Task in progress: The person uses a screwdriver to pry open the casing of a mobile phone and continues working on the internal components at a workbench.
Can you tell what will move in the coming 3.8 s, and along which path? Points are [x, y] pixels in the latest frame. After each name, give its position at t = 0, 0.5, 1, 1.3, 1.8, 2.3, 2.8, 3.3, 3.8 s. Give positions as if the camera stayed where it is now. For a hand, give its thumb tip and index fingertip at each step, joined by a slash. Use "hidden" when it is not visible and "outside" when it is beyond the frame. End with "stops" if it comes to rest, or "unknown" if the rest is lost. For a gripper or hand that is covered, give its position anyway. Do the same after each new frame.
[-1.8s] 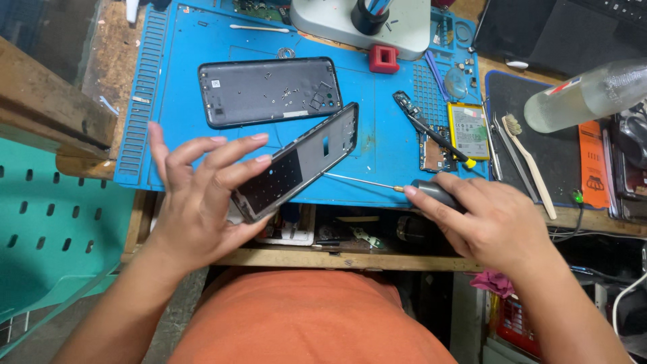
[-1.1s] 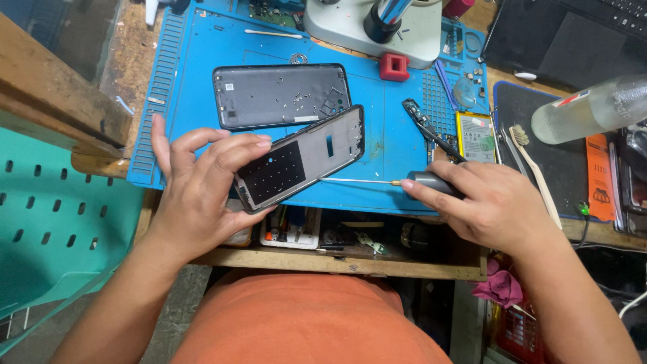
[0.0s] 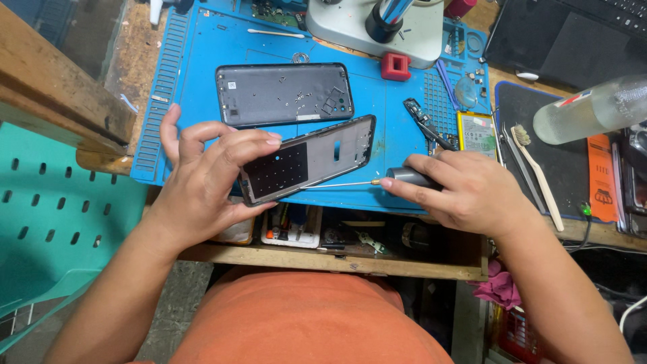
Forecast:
phone midframe with silver and black inner plate: [307, 160] [311, 162] [312, 161] [324, 158] [315, 147] [325, 152] stops
dark gray electric screwdriver with thin shaft: [395, 179] [413, 184] [423, 189] [403, 205] [395, 221] [385, 247] stops
left hand: [278, 204]/[272, 144] [281, 203]/[273, 145] [293, 204]/[277, 144] [307, 205]/[290, 151] [312, 203]/[281, 147] [308, 203]/[297, 159] [312, 203]/[297, 161] stops
right hand: [424, 201]/[386, 184] [438, 194]/[401, 184] [436, 204]/[411, 188] [415, 221]/[392, 205] [414, 242]/[387, 220] [398, 272]/[381, 241] [399, 271]/[387, 237] [392, 277]/[382, 245] [394, 275]/[385, 242]

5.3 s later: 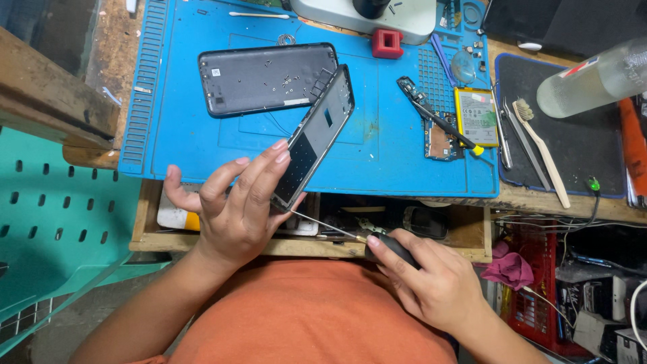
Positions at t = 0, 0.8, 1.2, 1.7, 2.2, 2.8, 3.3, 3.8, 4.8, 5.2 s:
phone midframe with silver and black inner plate: [312, 140] [315, 144] [316, 144] [312, 140] [308, 138] [306, 131] [304, 128] [305, 132] [369, 169] [370, 165]
dark gray electric screwdriver with thin shaft: [376, 245] [374, 236] [369, 236] [368, 238] [364, 241] [361, 243] [352, 242] [346, 239] [427, 218] [407, 202]
left hand: [307, 195]/[282, 154] [303, 187]/[278, 150] [306, 190]/[277, 145] [307, 188]/[273, 144] [309, 188]/[266, 144] [309, 191]/[256, 144] [310, 189]/[252, 144] [312, 192]/[251, 143] [317, 187]/[332, 106] [338, 224]/[348, 203]
right hand: [387, 271]/[372, 240] [389, 261]/[370, 231] [379, 258]/[365, 229] [375, 261]/[366, 230] [373, 264]/[364, 233] [367, 264]/[360, 231] [360, 265]/[354, 231] [353, 261]/[349, 228] [439, 243]/[442, 207] [418, 227]/[410, 188]

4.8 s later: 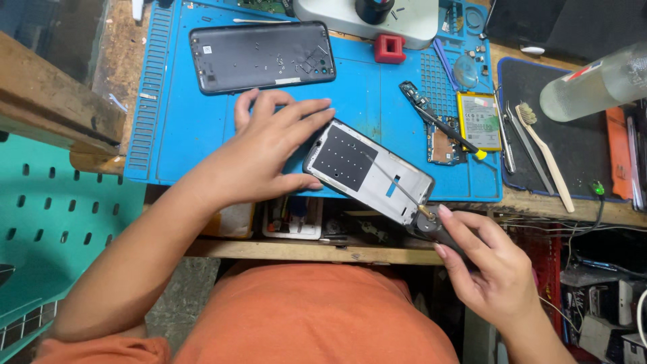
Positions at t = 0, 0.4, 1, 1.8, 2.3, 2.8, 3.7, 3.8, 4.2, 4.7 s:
dark gray electric screwdriver with thin shaft: [427, 221] [407, 206] [398, 199] [403, 215] [403, 254] [416, 244] [397, 197] [397, 197] [397, 194] [404, 191]
left hand: [317, 190]/[332, 110] [337, 228]/[347, 206] [334, 215]/[349, 189] [309, 187]/[303, 155] [289, 245]/[297, 230] [246, 218]/[238, 207] [307, 175]/[303, 156] [306, 176]/[303, 154] [306, 176]/[298, 159] [305, 186]/[306, 118]
right hand: [439, 247]/[442, 211] [418, 231]/[409, 192] [409, 227]/[391, 193] [417, 236]/[407, 201] [423, 281]/[406, 248] [432, 270]/[412, 238] [412, 222]/[390, 191] [415, 223]/[390, 191] [414, 222]/[389, 186] [417, 217]/[399, 183]

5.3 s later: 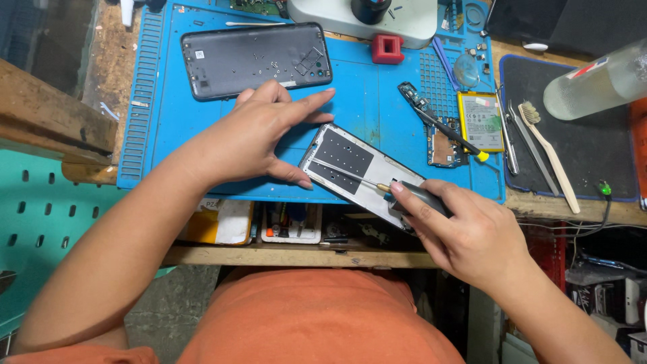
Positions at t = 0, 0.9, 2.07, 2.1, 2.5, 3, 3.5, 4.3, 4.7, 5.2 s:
right hand: [411, 224]/[390, 188] [418, 230]/[388, 193] [415, 225]/[390, 190] [415, 225]/[390, 189] [417, 225]/[392, 189] [413, 220]/[394, 184] [413, 219]/[395, 184] [414, 219]/[395, 184] [416, 219]/[396, 183] [422, 215]/[397, 179]

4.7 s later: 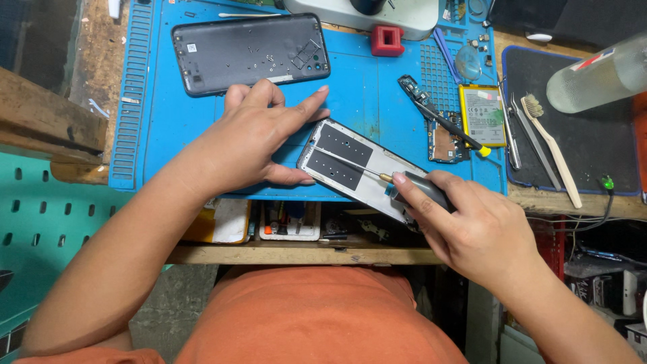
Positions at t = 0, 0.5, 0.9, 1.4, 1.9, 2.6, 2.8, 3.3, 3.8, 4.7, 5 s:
left hand: [307, 185]/[326, 94] [308, 186]/[326, 96] [307, 187]/[326, 93] [309, 187]/[326, 93] [307, 186]/[326, 94] [307, 188]/[318, 80] [309, 191]/[317, 75] [308, 193]/[317, 80] stops
right hand: [416, 217]/[396, 180] [422, 212]/[397, 176] [420, 211]/[398, 174] [422, 208]/[399, 171] [421, 209]/[398, 171] [419, 207]/[401, 170] [418, 205]/[401, 168] [416, 205]/[400, 169] [416, 210]/[399, 173] [420, 224]/[393, 188] [419, 225]/[392, 189]

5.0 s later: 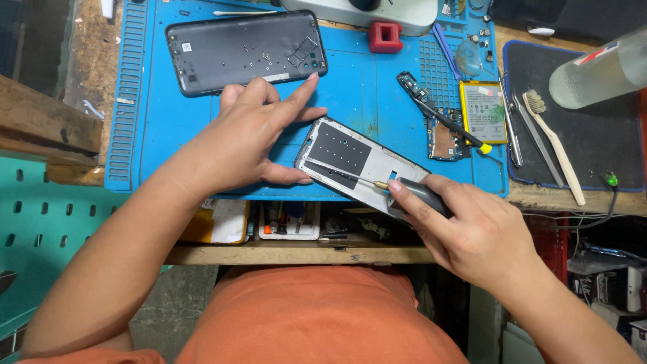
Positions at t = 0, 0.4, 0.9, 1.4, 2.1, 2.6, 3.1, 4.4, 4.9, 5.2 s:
phone midframe with silver and black inner plate: [362, 168] [362, 169] [362, 169] [365, 169] [354, 176] [280, 106] [244, 148] [237, 144] stops
dark gray electric screwdriver with thin shaft: [396, 192] [395, 195] [395, 195] [455, 180] [453, 161] [465, 174] [406, 211] [405, 213] stops
left hand: [304, 187]/[314, 80] [305, 188]/[316, 81] [306, 189]/[316, 83] [301, 193]/[324, 91] [227, 280]/[295, 125] [320, 197]/[314, 81] [290, 226]/[288, 113] [293, 221]/[284, 110] stops
right hand: [418, 221]/[390, 185] [419, 223]/[388, 190] [419, 225]/[388, 190] [460, 201]/[476, 157] [480, 182]/[463, 111] [468, 203]/[494, 147] [417, 239]/[401, 203] [419, 241]/[399, 206] [422, 243]/[399, 209] [425, 247]/[398, 211]

